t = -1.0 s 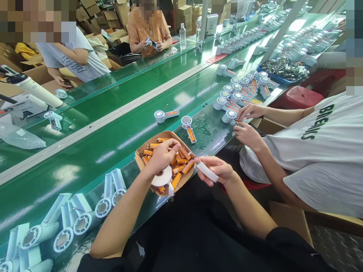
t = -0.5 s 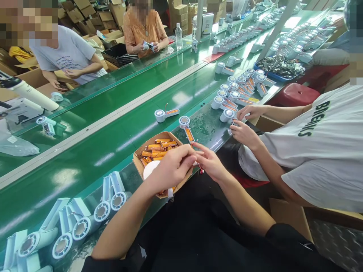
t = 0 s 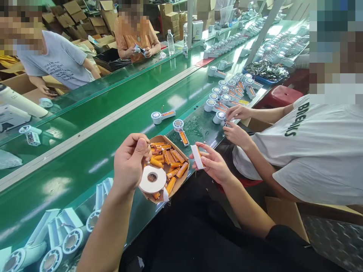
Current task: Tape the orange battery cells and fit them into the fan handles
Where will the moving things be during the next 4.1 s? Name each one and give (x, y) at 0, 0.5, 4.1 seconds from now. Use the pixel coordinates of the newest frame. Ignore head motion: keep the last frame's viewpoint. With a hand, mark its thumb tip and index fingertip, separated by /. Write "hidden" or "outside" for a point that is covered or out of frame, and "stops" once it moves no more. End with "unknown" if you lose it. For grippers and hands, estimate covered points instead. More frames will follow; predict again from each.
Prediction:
orange battery cell with white tape: (197, 157) (194, 164) outside
left hand: (151, 140)/(150, 145) (140, 138)/(135, 132) outside
right hand: (201, 159)/(195, 145) (198, 165)/(191, 152) outside

